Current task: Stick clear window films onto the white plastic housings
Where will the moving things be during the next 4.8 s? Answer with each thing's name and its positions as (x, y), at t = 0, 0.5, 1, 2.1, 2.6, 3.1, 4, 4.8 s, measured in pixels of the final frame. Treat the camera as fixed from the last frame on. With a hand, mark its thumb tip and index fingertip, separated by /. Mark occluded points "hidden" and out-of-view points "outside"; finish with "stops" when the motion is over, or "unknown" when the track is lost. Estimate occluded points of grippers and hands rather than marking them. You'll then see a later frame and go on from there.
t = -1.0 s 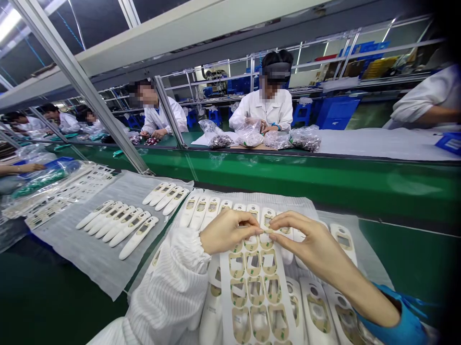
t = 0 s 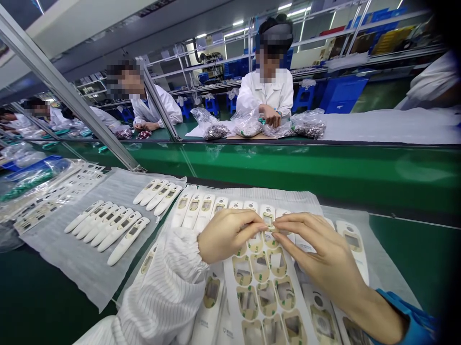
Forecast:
backing sheet of window films: (265, 292) (273, 302) (262, 318) outside outside outside outside outside
left hand: (265, 225)/(264, 233) (269, 238)/(270, 239) (272, 255)/(272, 262) (307, 314)/(304, 310) (312, 301)/(305, 299) (302, 278)/(299, 283) (325, 324)/(326, 323) outside/(307, 302)
right hand: (280, 236)/(276, 230) (278, 237)/(275, 228) (286, 251)/(278, 247) (331, 313)/(335, 320) (326, 304)/(317, 303) (315, 280)/(303, 272) (344, 320)/(349, 335) unknown

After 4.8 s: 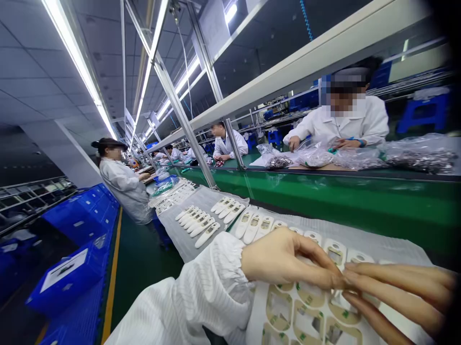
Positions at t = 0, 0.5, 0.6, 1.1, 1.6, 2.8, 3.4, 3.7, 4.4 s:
backing sheet of window films: (310, 311) (301, 319) (304, 322) (300, 341) outside outside outside outside outside
single clear window film: hidden hidden hidden (385, 267) (394, 275) stops
left hand: (365, 301)/(343, 284) (348, 302)/(323, 277) (345, 287)/(321, 273) (357, 344)/(351, 336) (393, 336)/(382, 329) (388, 320)/(376, 326) (387, 320)/(376, 326) (387, 322)/(375, 327) (386, 325)/(374, 328)

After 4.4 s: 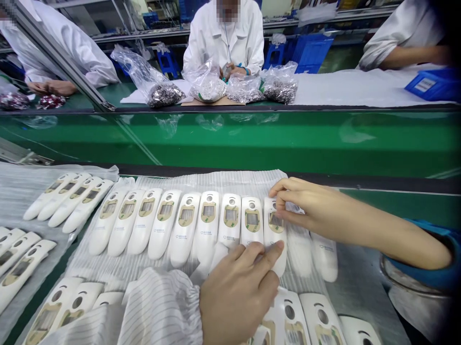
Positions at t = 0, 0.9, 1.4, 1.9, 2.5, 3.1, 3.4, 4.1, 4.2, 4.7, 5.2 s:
backing sheet of window films: (264, 334) (262, 336) (260, 338) outside outside outside outside outside stops
left hand: (272, 277)/(264, 283) (273, 282)/(264, 284) (271, 284)/(264, 282) (272, 285)/(268, 278) (271, 282)/(265, 277) (271, 282)/(265, 277) (272, 283)/(265, 278) (272, 284)/(265, 276) (271, 284)/(265, 276) (271, 283)/(265, 277) (270, 286)/(268, 274)
right hand: (277, 210)/(282, 215) (275, 205)/(277, 211) (276, 207)/(278, 211) (282, 217)/(279, 219) (296, 212)/(283, 200) (279, 210)/(281, 214) (278, 209)/(281, 216) (283, 213)/(280, 212) (290, 212)/(282, 207) (292, 222)/(276, 215) (284, 221)/(270, 214)

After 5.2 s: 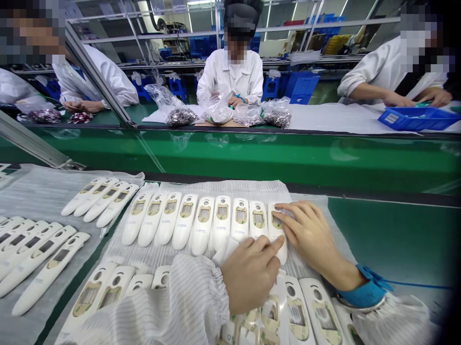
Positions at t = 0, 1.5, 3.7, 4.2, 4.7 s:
backing sheet of window films: (258, 324) outside outside outside outside
foam sheet with white housings: (58, 235) (58, 235) (58, 235) (61, 241) (39, 246)
left hand: (275, 270)/(273, 263) (274, 266)/(272, 258) outside outside outside
right hand: (285, 219)/(274, 214) (290, 229)/(274, 228) unknown

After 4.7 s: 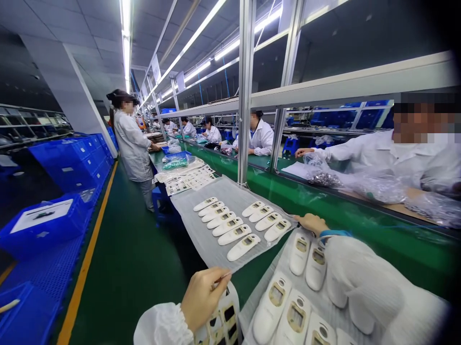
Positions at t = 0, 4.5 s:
backing sheet of window films: (220, 321) (229, 318)
foam sheet with white housings: (232, 222) outside
left hand: (230, 274)/(235, 284) (267, 276)/(256, 272)

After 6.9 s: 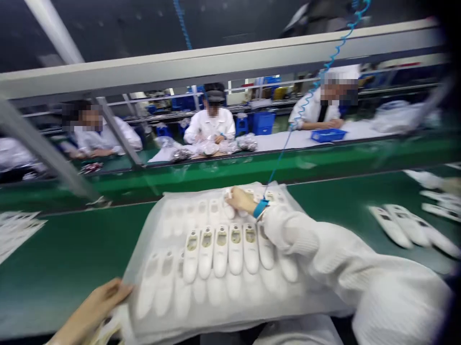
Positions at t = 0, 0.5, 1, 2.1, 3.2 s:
backing sheet of window films: hidden hidden hidden (232, 343) outside
bunch of white plastic housings: (405, 226) (400, 223) (383, 220) (222, 260) (238, 264)
white plastic housing: hidden hidden hidden (249, 268) (301, 245)
right hand: (225, 199)/(229, 197) (370, 200)/(403, 200) (354, 198)/(353, 209) (245, 249)/(244, 235) (300, 232)/(300, 225)

